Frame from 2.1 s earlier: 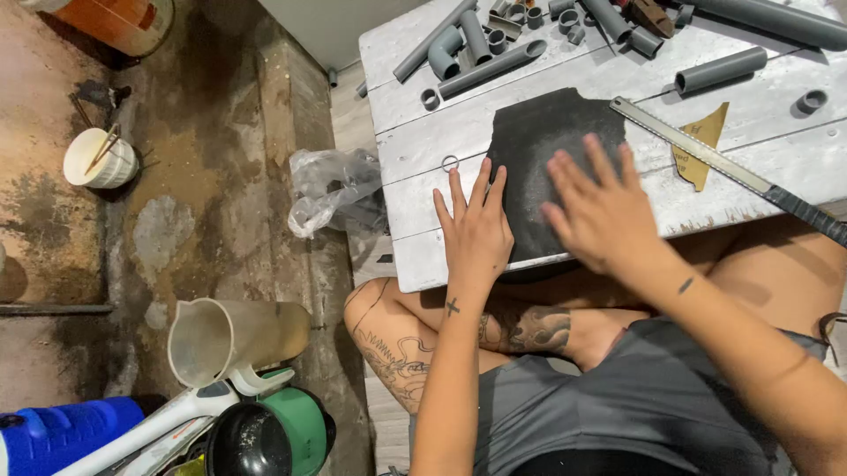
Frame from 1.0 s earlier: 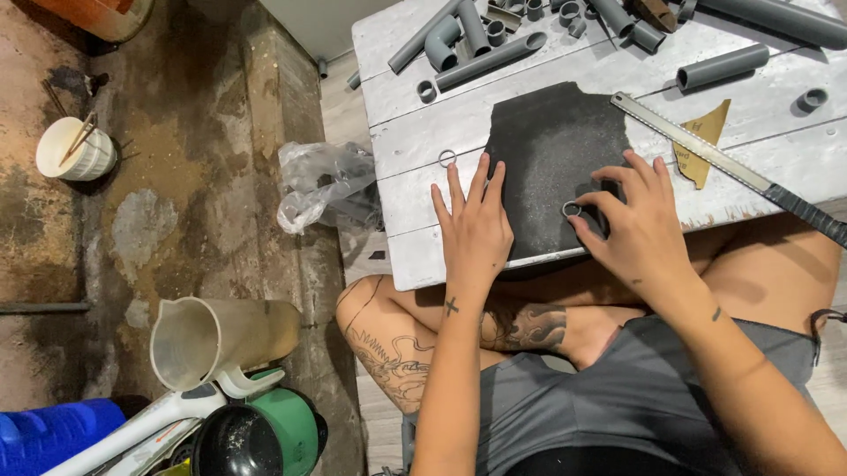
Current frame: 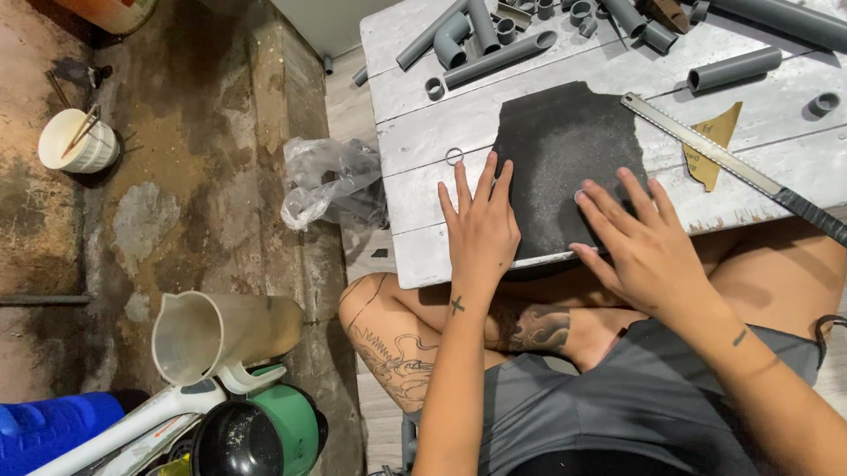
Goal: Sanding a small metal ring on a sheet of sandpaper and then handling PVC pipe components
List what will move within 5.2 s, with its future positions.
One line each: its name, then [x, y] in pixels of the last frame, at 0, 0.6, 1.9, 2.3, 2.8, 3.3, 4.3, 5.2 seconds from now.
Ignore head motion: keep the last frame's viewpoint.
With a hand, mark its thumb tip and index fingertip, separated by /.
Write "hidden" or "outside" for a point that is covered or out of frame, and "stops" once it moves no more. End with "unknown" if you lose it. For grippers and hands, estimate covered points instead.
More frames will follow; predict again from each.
small grey ring: [580, 196] hidden [559, 195] [577, 189] [579, 207] [583, 207] [583, 221] [587, 234]
small yellow-backed sandpaper scrap: [709, 145] [709, 145] [718, 117] [708, 114] [681, 206] [640, 208] [647, 231] hidden
left hand: [504, 205]/[508, 164] [500, 205]/[508, 167] [563, 203]/[556, 190] [577, 204]/[580, 186] [582, 220]/[584, 200] [579, 212]/[591, 204] [588, 225]/[591, 214] [589, 240]/[596, 221]
right hand: [576, 246]/[579, 197] [556, 228]/[551, 189] [738, 101]/[750, 108] [742, 94]/[749, 96] [694, 202]/[699, 220] [636, 245]/[612, 220] [615, 256]/[584, 222] [622, 261]/[594, 235]

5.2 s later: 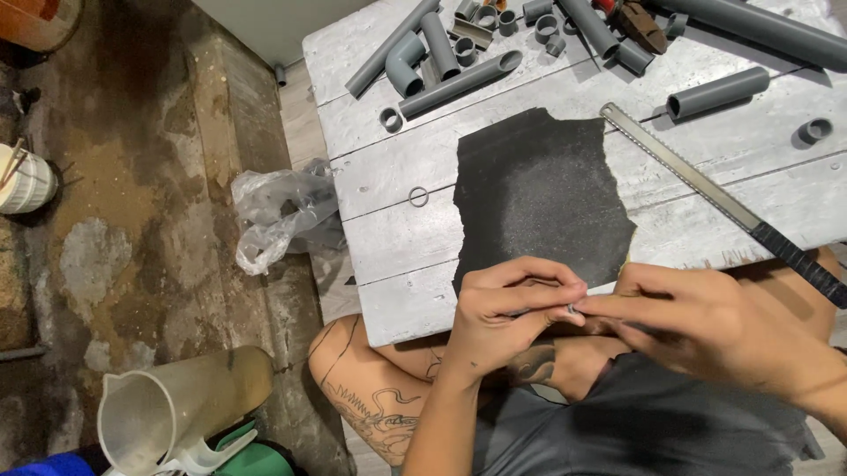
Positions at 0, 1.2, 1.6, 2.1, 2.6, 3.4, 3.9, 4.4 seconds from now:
small grey ring: [573, 309] [562, 294] [553, 280] [543, 262] [533, 245] [511, 257] [497, 265] [493, 260]
small yellow-backed sandpaper scrap: hidden [669, 275] [610, 253] [584, 245] [597, 238] [564, 230] [571, 244] [565, 242]
left hand: [575, 306]/[582, 294] [568, 301]/[566, 285] [569, 271]/[584, 234] [561, 262]/[569, 239] [543, 250]/[546, 234] [555, 239]/[534, 263] [548, 246]/[500, 274] [552, 244]/[499, 269]
right hand: [612, 325]/[580, 300] [656, 276]/[663, 282] [603, 266]/[592, 261] [576, 253]/[572, 237] [588, 247]/[610, 170] [579, 238]/[583, 216] [573, 252]/[573, 234] [576, 247]/[574, 232]

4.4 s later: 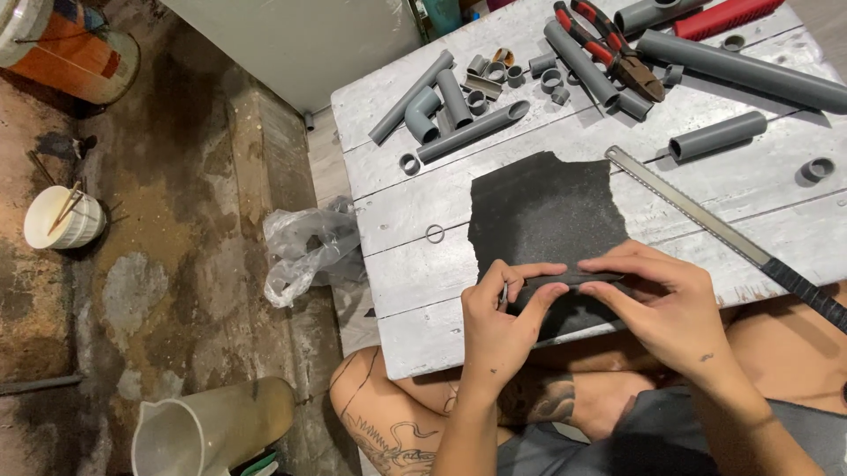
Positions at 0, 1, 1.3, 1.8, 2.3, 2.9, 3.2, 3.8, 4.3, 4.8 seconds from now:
small grey ring: [503, 296] [522, 311] [517, 304] [515, 300] [538, 301] [552, 319] [563, 332] [554, 327] [568, 328] [567, 335]
small yellow-backed sandpaper scrap: [572, 279] [581, 282] [594, 285] [586, 302] [622, 316] [597, 327] [597, 350] [595, 338] [618, 329] [625, 312]
left hand: [559, 281]/[509, 305] [574, 294]/[532, 324] [582, 300]/[530, 317] [562, 290]/[524, 313] [524, 292]/[549, 296] [561, 331]/[552, 315] [572, 337]/[566, 321] [562, 331]/[571, 316] [574, 332]/[564, 324] [572, 328]/[565, 331]
right hand: [584, 283]/[581, 269] [584, 283]/[581, 277] [591, 281]/[597, 276] [590, 302]/[588, 290] [618, 323]/[623, 313] [605, 343]/[601, 328] [614, 335]/[574, 320] [592, 359]/[564, 334] [579, 325]/[608, 360] [645, 340]/[609, 308]

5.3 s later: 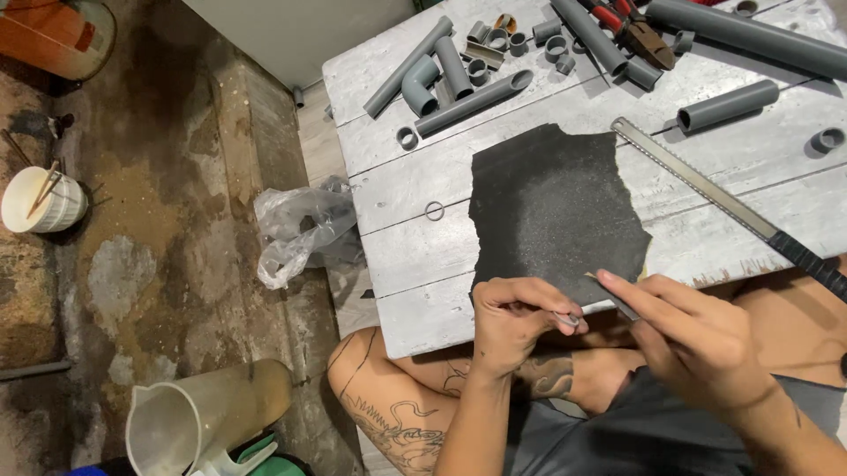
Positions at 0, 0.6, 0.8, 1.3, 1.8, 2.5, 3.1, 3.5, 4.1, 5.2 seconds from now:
small grey ring: [566, 320] [538, 308] [541, 311] [547, 319] [542, 323] [547, 342] [549, 298] [559, 312] [554, 321] [569, 329]
small yellow-backed sandpaper scrap: [617, 299] [587, 319] [581, 327] [607, 311] [584, 324] [585, 323] [623, 281] [602, 317] [622, 316] [613, 354]
left hand: [572, 312]/[567, 312] [529, 301]/[529, 302] [549, 310]/[542, 311] [549, 313]/[542, 316] [539, 319]/[534, 319] [537, 335]/[535, 337] [536, 293]/[545, 291] [550, 310]/[555, 303] [548, 305]/[559, 308] [569, 328]/[571, 317]
right hand: [639, 308]/[607, 276] [622, 331]/[575, 303] [587, 333]/[559, 313] [610, 320]/[585, 307] [581, 343]/[583, 317] [608, 342]/[573, 314] [637, 299]/[623, 277] [610, 338]/[589, 321] [623, 339]/[622, 328] [615, 351]/[596, 328]

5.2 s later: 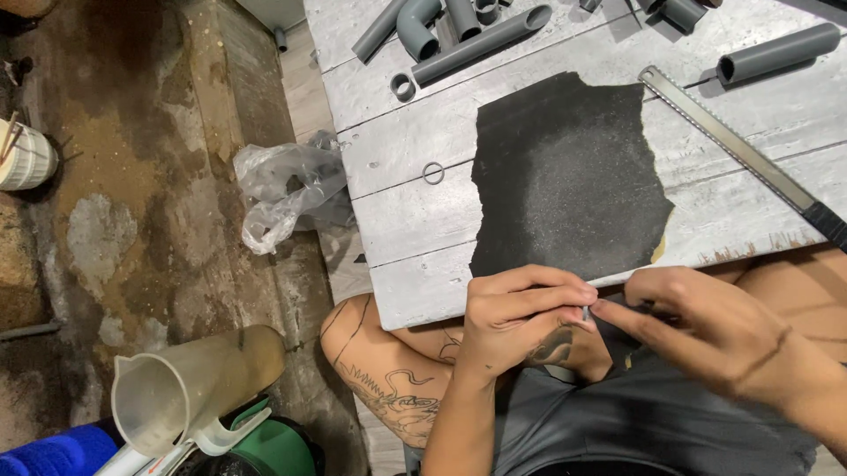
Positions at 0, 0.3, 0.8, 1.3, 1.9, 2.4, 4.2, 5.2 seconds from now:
small grey ring: [586, 312] [587, 311] [587, 311] [579, 302] [587, 296] [598, 298] [600, 259] [601, 298]
small yellow-backed sandpaper scrap: [627, 335] [629, 330] [644, 309] [651, 297] [639, 316] [636, 322] [843, 131] [843, 131]
left hand: [585, 310]/[589, 299] [585, 308]/[587, 297] [585, 303]/[587, 298] [584, 302]/[579, 289] [595, 309]/[584, 284] [603, 305]/[594, 290] [598, 269]/[536, 192] [588, 304]/[528, 192]
right hand: [629, 331]/[610, 306] [646, 316]/[610, 298] [638, 310]/[611, 296] [641, 314]/[667, 341] [671, 321]/[635, 298] [654, 321]/[618, 291] unknown

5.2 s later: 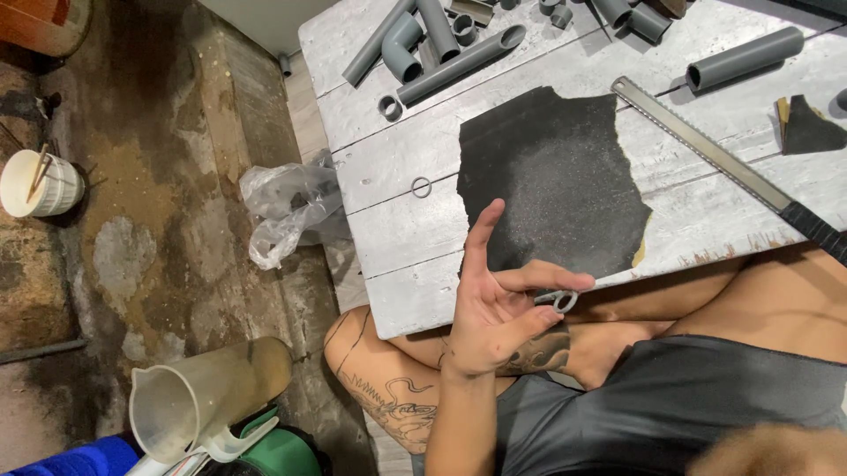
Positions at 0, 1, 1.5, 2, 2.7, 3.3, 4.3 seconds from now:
small grey ring: [565, 301] [547, 266] [547, 266] [547, 266] [547, 266] [547, 266] [522, 254]
left hand: [556, 307]/[499, 202] [348, 265]/[361, 238] [286, 283]/[268, 233] [376, 204]/[354, 158] [384, 273]/[352, 245] [366, 257]/[347, 230] [472, 244]/[472, 227]

